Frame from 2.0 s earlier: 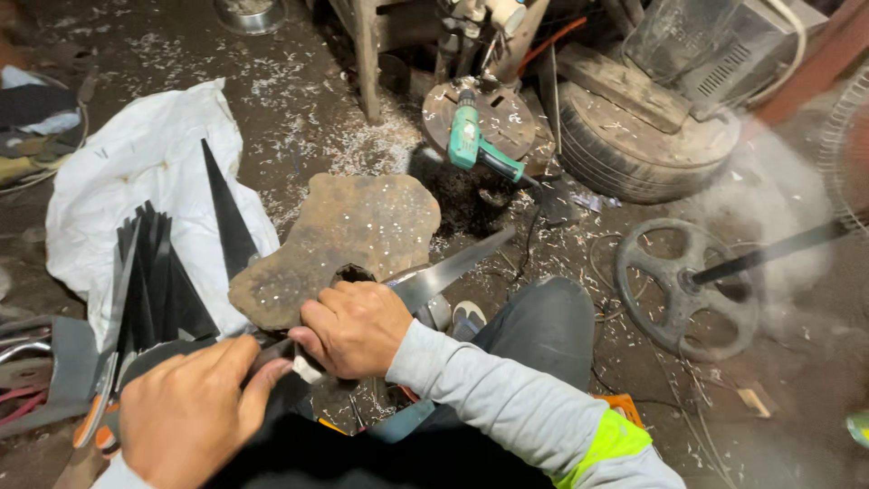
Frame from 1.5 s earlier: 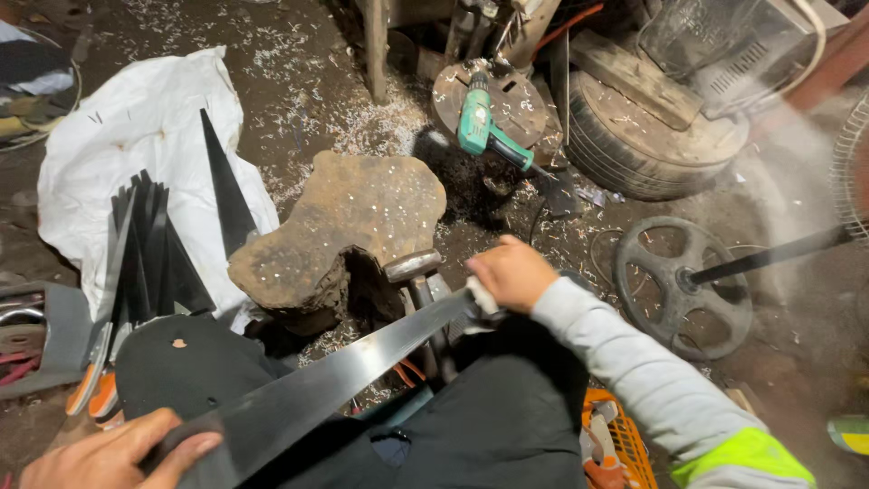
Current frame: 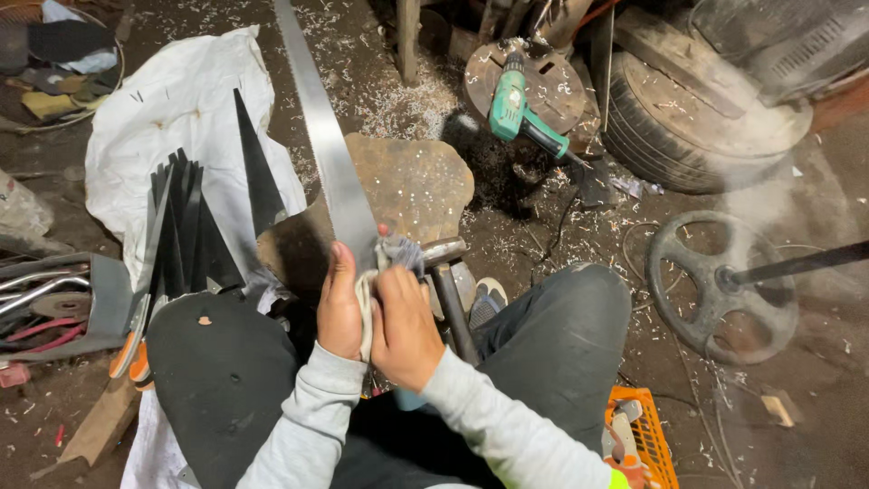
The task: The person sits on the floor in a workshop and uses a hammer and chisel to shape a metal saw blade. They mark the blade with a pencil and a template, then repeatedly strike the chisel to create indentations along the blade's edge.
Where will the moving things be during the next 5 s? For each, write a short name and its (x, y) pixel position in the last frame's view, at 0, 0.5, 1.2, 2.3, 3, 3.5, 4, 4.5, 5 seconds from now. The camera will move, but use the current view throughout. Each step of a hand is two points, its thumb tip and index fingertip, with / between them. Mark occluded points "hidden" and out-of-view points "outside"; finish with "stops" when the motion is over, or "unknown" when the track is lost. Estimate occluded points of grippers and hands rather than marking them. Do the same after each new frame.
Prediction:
shiny steel saw blade: (339, 183) (294, 146) (416, 322) (392, 231) (263, 221) (142, 238) (146, 215) (217, 208) (277, 244)
crumpled grey-white rag: (386, 266) (457, 317) (445, 206) (503, 273) stops
left hand: (326, 238)/(366, 221) (294, 219)/(333, 191) (340, 442)/(398, 390) (313, 357)/(333, 273) (294, 304)/(279, 282) (176, 253)/(160, 228) (200, 246)/(196, 225) (239, 246)/(244, 230) (289, 270)/(300, 272)
right hand: (369, 321)/(367, 303) (461, 295)/(460, 287) (468, 156)/(472, 151) (542, 255)/(583, 183) (402, 316)/(420, 275) (396, 357)/(407, 339) (389, 338)/(414, 333) (385, 353)/(379, 326) (376, 364)/(378, 327)

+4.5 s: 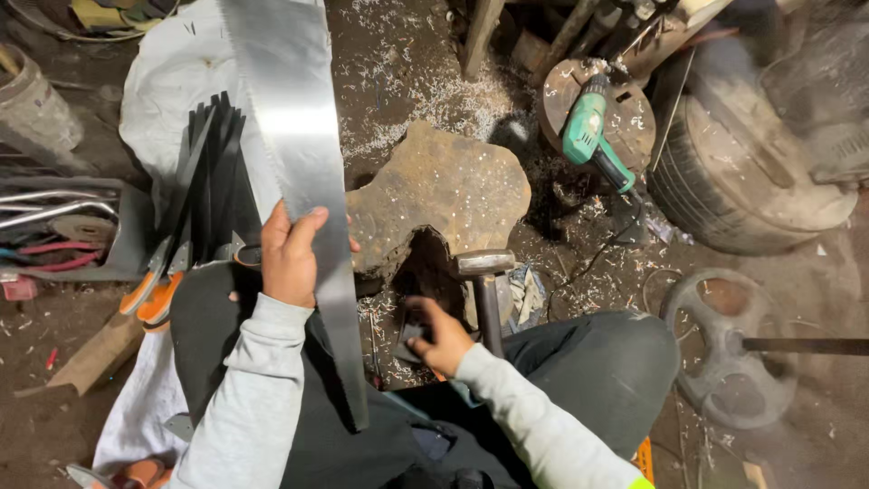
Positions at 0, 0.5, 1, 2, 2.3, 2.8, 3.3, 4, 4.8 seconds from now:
shiny steel saw blade: (310, 170) (352, 217) (356, 238) (378, 241) (364, 240) (385, 215) (475, 239) (530, 271) (559, 306)
small grey sandpaper piece: (411, 341) (437, 334) (377, 372) (407, 353) (394, 390) (456, 351) (501, 263) (564, 284) (605, 312)
left hand: (322, 212)/(329, 197) (359, 246)/(365, 249) (359, 258)/(364, 280) (381, 276)/(377, 302) (366, 268)/(375, 281) (371, 239)/(381, 217) (468, 248)/(477, 248) (521, 287)/(523, 285) (550, 311)/(554, 310)
right hand: (413, 343)/(412, 315) (421, 355)/(426, 319) (379, 366)/(396, 362) (395, 334)/(401, 331) (391, 389)/(403, 385) (456, 356)/(455, 340) (495, 262)/(506, 256) (555, 283)/(566, 285) (591, 325)/(596, 329)

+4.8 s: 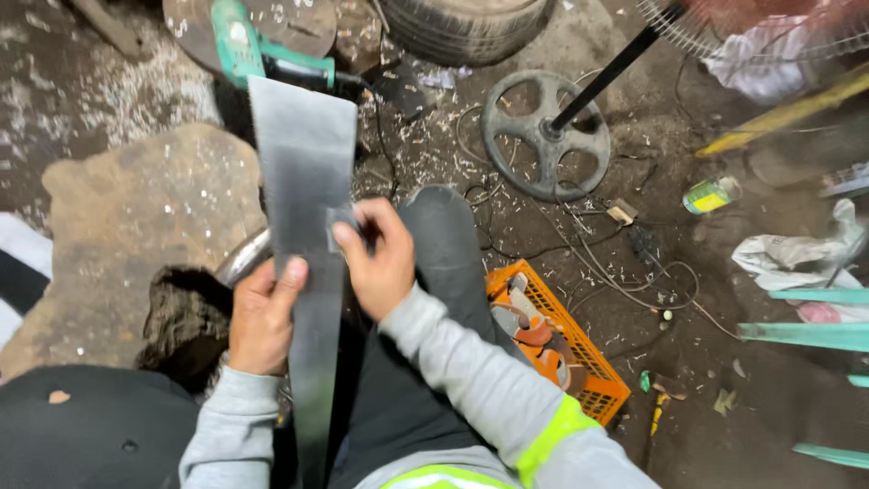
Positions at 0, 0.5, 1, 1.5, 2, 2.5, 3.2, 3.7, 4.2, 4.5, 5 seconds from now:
shiny steel saw blade: (310, 251) (353, 245) (365, 251) (312, 248) (287, 243) (345, 161) (472, 112) (472, 102) (447, 131) (441, 142) (491, 189)
small grey sandpaper piece: (342, 227) (363, 306) (403, 220) (331, 314) (324, 276) (361, 287) (453, 258) (442, 295) (434, 296) (453, 316) (487, 283)
left hand: (298, 266)/(314, 256) (337, 259)/(354, 253) (357, 272)/(370, 266) (294, 253)/(314, 251) (272, 283)/(285, 271) (332, 229)/(337, 232) (468, 136)/(475, 125) (471, 106)/(477, 101) (445, 155)/(451, 149) (438, 179)/(447, 167) (479, 222)/(486, 222)
right hand: (339, 249)/(350, 247) (358, 292)/(374, 286) (399, 210)/(415, 209) (321, 314)/(338, 304) (330, 278)/(345, 266) (364, 299)/(377, 292) (452, 269)/(466, 268) (437, 296)/(451, 293) (436, 282)/(447, 274) (447, 299)/(460, 294) (473, 303)/(482, 300)

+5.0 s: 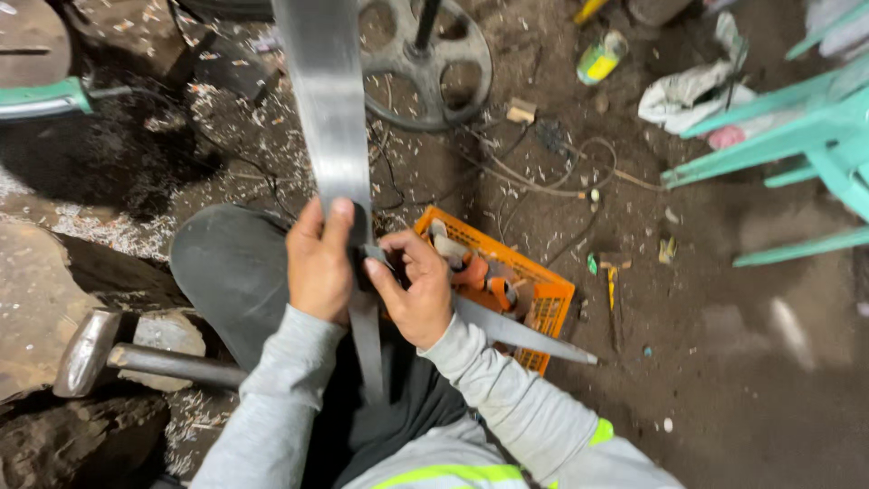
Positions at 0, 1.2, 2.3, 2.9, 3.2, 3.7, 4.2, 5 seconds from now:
shiny steel saw blade: (339, 156) (372, 136) (331, 126) (294, 128) (210, 133) (133, 234) outside outside
small grey sandpaper piece: (376, 261) (429, 325) (401, 286) (378, 273) (337, 296) (256, 201) outside outside
left hand: (339, 200)/(353, 194) (380, 184)/(391, 174) (342, 173)/(348, 159) (310, 168)/(319, 162) (226, 165)/(231, 143) (138, 305)/(178, 275) outside/(21, 435) outside
right hand: (367, 287)/(378, 280) (419, 326)/(433, 317) (396, 306)/(411, 297) (372, 292)/(386, 284) (336, 313)/(350, 301) (251, 199)/(265, 193) outside outside

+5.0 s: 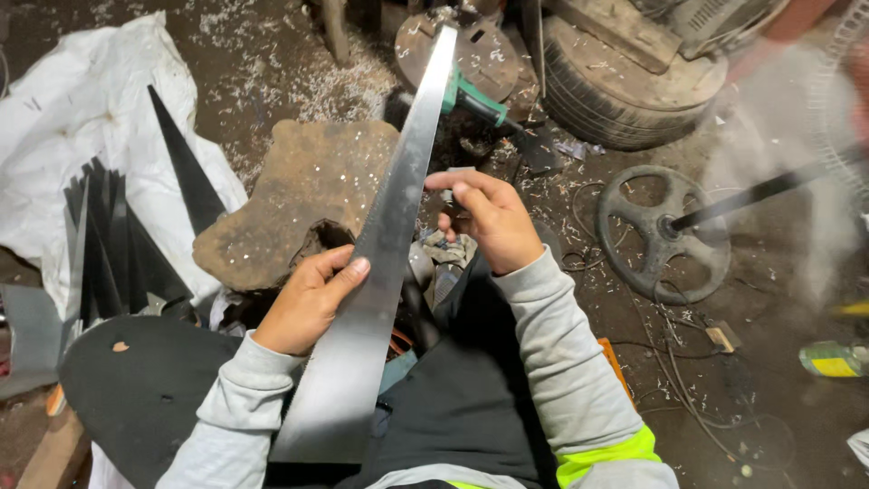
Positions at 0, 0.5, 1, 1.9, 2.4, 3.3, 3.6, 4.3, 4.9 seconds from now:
shiny steel saw blade: (380, 265) (335, 251) (304, 244) (143, 248) (166, 285) (304, 291) (171, 297) (367, 288) (428, 373)
small grey sandpaper piece: (458, 187) (432, 250) (388, 360) hidden hidden hidden hidden hidden hidden
left hand: (366, 267)/(384, 267) (320, 240)/(336, 240) (287, 224)/(296, 214) (88, 224)/(97, 203) (235, 330)/(244, 341) (309, 335)/(324, 316) (161, 305)/(167, 284) (348, 318)/(365, 271) (435, 392)/(448, 377)
right hand: (456, 193)/(433, 193) (425, 265)/(423, 224) (380, 374)/(387, 349) (377, 398)/(361, 350) (376, 329)/(374, 294) (380, 298)/(377, 314) (375, 299)/(389, 322) (418, 338)/(411, 328) (380, 318)/(377, 329)

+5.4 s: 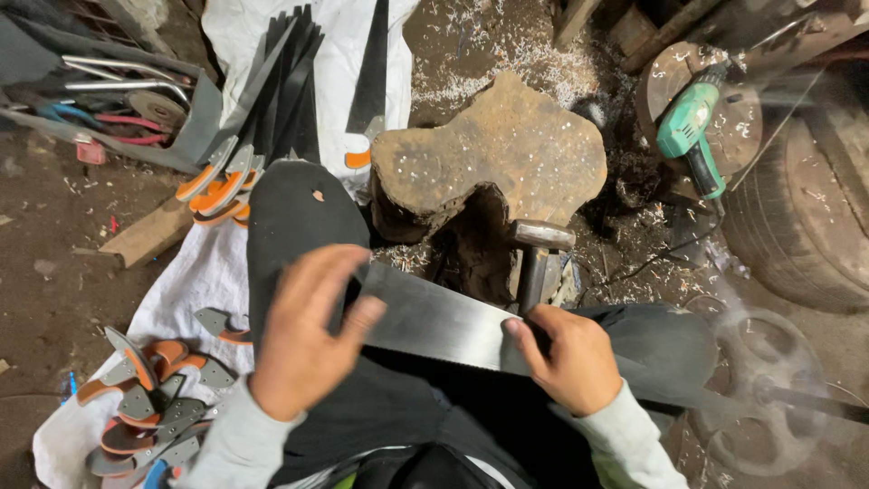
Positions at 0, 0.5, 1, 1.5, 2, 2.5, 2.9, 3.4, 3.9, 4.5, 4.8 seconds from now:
shiny steel saw blade: (509, 340) (489, 353) (577, 296) (554, 296) (611, 318) (538, 337) (542, 340) (551, 345) (588, 329) (603, 338) (603, 341)
blue and grey saw handle: hidden hidden (262, 410) (257, 403) (243, 349) (343, 272) (366, 277) (373, 274) (409, 285) (433, 298) (431, 308)
left hand: (378, 307)/(363, 259) (377, 270)/(356, 292) (258, 346)/(252, 359) (286, 385)/(255, 412) (241, 351)/(223, 346) (353, 259)/(379, 212) (376, 270)/(401, 228) (389, 270)/(408, 225) (422, 297)/(456, 257) (433, 314)/(463, 273) (434, 324)/(464, 283)
right hand: (509, 324)/(531, 330) (482, 331)/(504, 329) (597, 279)/(608, 308) (575, 284)/(603, 308) (601, 294)/(598, 292) (490, 300)/(526, 292) (491, 302)/(522, 290) (492, 309)/(535, 316) (508, 296)/(553, 296) (505, 312)/(571, 325) (502, 317)/(568, 331)

